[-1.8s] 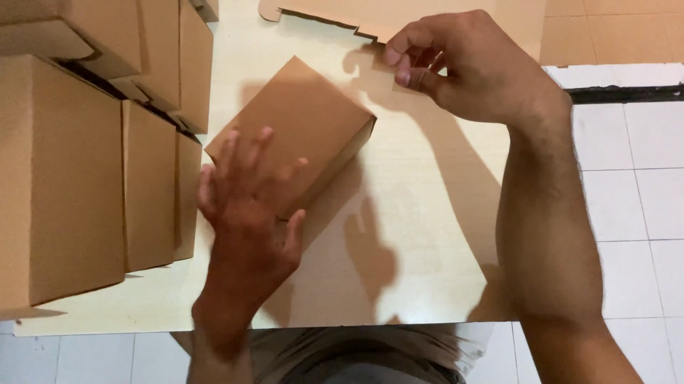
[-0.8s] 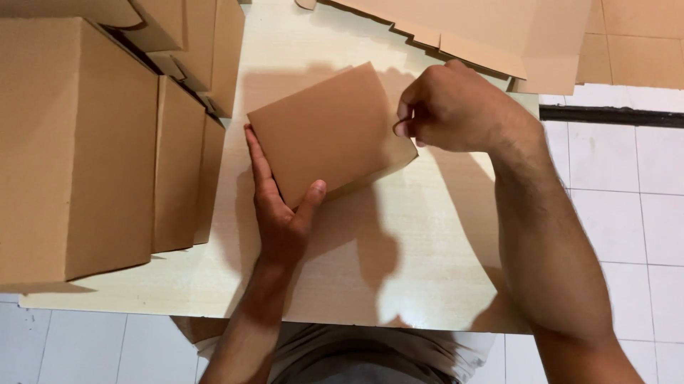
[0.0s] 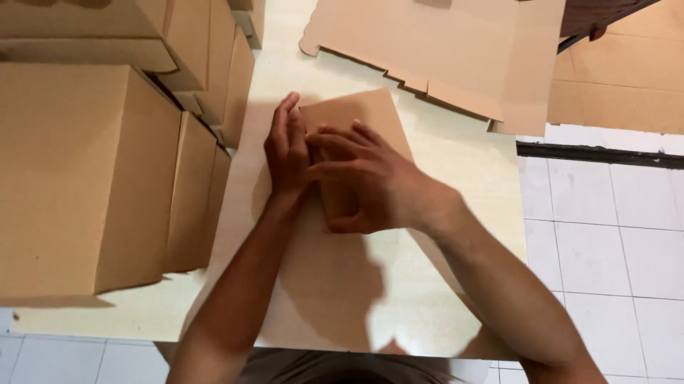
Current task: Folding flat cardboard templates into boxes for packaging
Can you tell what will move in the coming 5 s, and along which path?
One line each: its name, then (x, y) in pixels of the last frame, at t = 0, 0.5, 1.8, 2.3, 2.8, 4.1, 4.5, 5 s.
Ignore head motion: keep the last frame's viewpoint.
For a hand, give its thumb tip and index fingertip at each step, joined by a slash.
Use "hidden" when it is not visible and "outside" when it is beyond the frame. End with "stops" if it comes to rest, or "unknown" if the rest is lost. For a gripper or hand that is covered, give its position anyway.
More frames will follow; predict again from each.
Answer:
folded brown cardboard box: (358, 144) (361, 123) (352, 119) (327, 116) (326, 116) (327, 106) stops
left hand: (292, 113)/(296, 95) (316, 124)/(310, 104) (312, 130)/(309, 104) (311, 132)/(274, 85) (307, 126)/(273, 93) (305, 121)/(279, 105) stops
right hand: (329, 232)/(303, 181) (322, 199)/(312, 165) (389, 179)/(379, 116) (344, 125)/(373, 72) (375, 120)/(387, 83) (368, 109)/(389, 93) (368, 110)/(380, 101) (370, 112)/(381, 102)

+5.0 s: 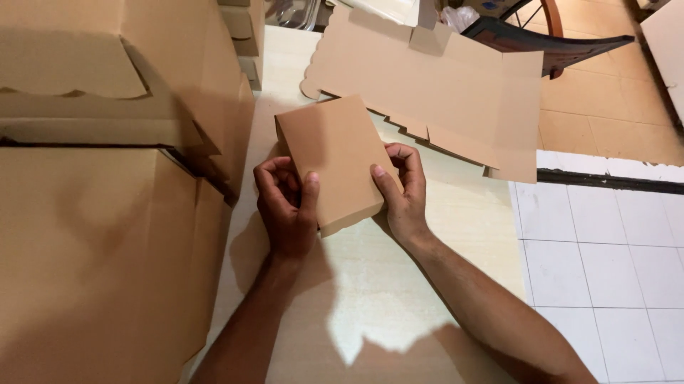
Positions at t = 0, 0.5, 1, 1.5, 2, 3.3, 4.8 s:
folded brown cardboard box: (335, 163) (340, 152) (382, 160) (355, 187) (356, 162) (355, 160) outside
left hand: (314, 175)/(288, 161) (318, 175)/(290, 152) (337, 201)/(305, 179) (338, 209)/(289, 154) (382, 242)/(319, 164) (345, 226)/(335, 191) unknown
right hand: (380, 165)/(388, 154) (380, 174)/(395, 150) (382, 217)/(401, 197) (344, 235)/(404, 185) (364, 245)/(408, 182) (386, 156)/(394, 155) (379, 176)/(373, 181)

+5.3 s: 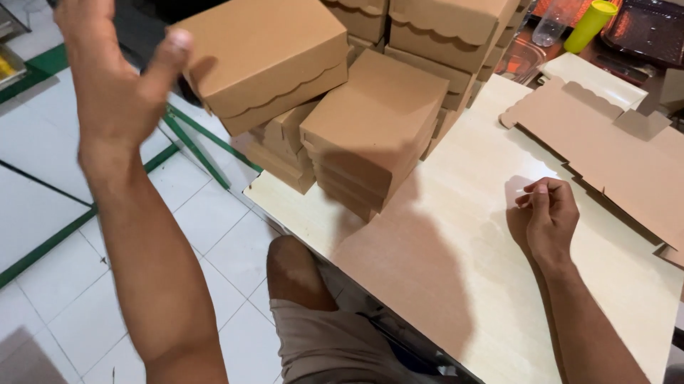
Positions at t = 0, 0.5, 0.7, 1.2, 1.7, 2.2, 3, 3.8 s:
folded brown cardboard box: (262, 62) (269, 58) (275, 61) (275, 52) (394, 50) (394, 50) hidden hidden
stack of flat cardboard templates: (609, 158) (609, 158) (609, 158) (609, 158) (609, 158) (609, 158) (598, 262) (593, 253)
left hand: (179, 35)/outside (233, 91)/(185, 21) (255, 91)/(197, 31) (265, 85)/(200, 22) (468, 219)/(442, 159) (558, 244)/(553, 211) (574, 185)/(572, 169) (566, 198)/(574, 179)
right hand: (543, 185)/(534, 189) (538, 186)/(529, 191) (535, 187)/(527, 192) (533, 185)/(523, 190) (560, 188)/(566, 182) (622, 194)/(622, 188) (584, 183)/(606, 172) (585, 189)/(600, 175)

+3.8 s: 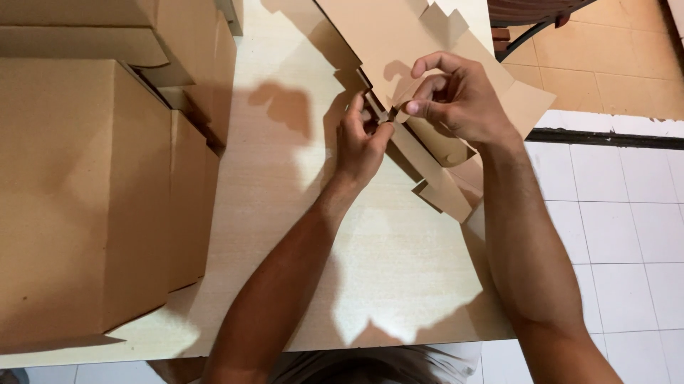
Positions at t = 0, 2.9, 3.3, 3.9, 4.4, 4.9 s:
scalloped cardboard box template: (433, 64) hidden outside (388, 187) (382, 202) (376, 180)
stack of flat cardboard templates: (438, 171) (432, 42) (421, 28) (315, 77) stops
left hand: (391, 124)/(389, 94) (454, 138)/(440, 89) (439, 139)/(445, 98) (343, 240)/(328, 194) (348, 295)/(376, 275) (387, 281)/(389, 288)

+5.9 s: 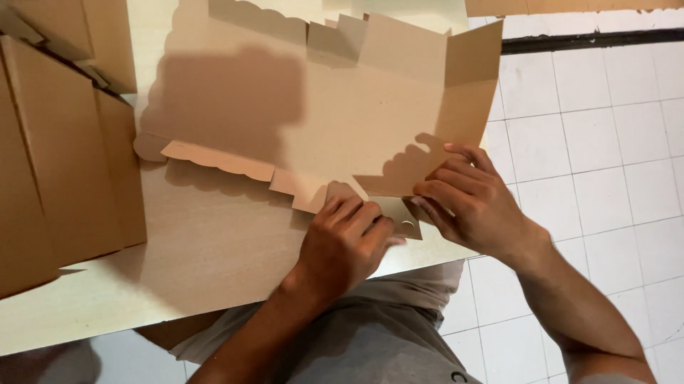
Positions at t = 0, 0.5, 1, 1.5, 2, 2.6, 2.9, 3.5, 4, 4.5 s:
scalloped cardboard box template: (326, 117) (320, 102) (316, 95) (317, 114) (319, 117) (315, 127) (313, 126) (309, 129) (302, 124) (320, 132)
left hand: (400, 232)/(382, 230) (396, 175)/(405, 162) (397, 166)/(394, 164) (419, 184)/(413, 185) (430, 185)/(426, 189) (427, 181)/(423, 187) (428, 191)/(423, 192) (421, 176)/(420, 184) (425, 179)/(418, 188) (434, 203)/(423, 202)
right hand: (416, 191)/(417, 194) (437, 236)/(439, 223) (410, 208)/(406, 213) (437, 198)/(433, 213) (439, 190)/(442, 209) (443, 188)/(446, 208) (443, 184)/(446, 203) (446, 190)/(441, 180) (434, 188)/(442, 199) (449, 174)/(448, 193)

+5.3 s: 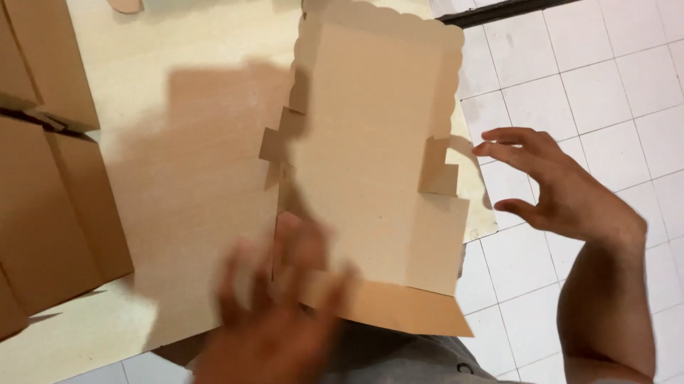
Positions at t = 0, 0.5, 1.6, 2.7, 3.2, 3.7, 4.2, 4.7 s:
scalloped cardboard box template: (374, 171) (342, 157) (327, 146) (328, 139) (317, 126) (317, 117) (317, 112) (314, 112)
left hand: (315, 292)/(346, 259) (290, 253)/(298, 261) (302, 281)/(295, 288) (270, 236)/(285, 231) (290, 224)/(280, 233) (282, 221)/(284, 226) (284, 216)/(286, 220) (284, 218)/(290, 221)
right hand: (501, 211)/(479, 152) (415, 237)/(405, 226) (356, 240)/(340, 233) (308, 251)/(298, 251) (310, 240)/(318, 250) (312, 229)/(325, 253) (310, 220)/(327, 244) (303, 216)/(320, 238)

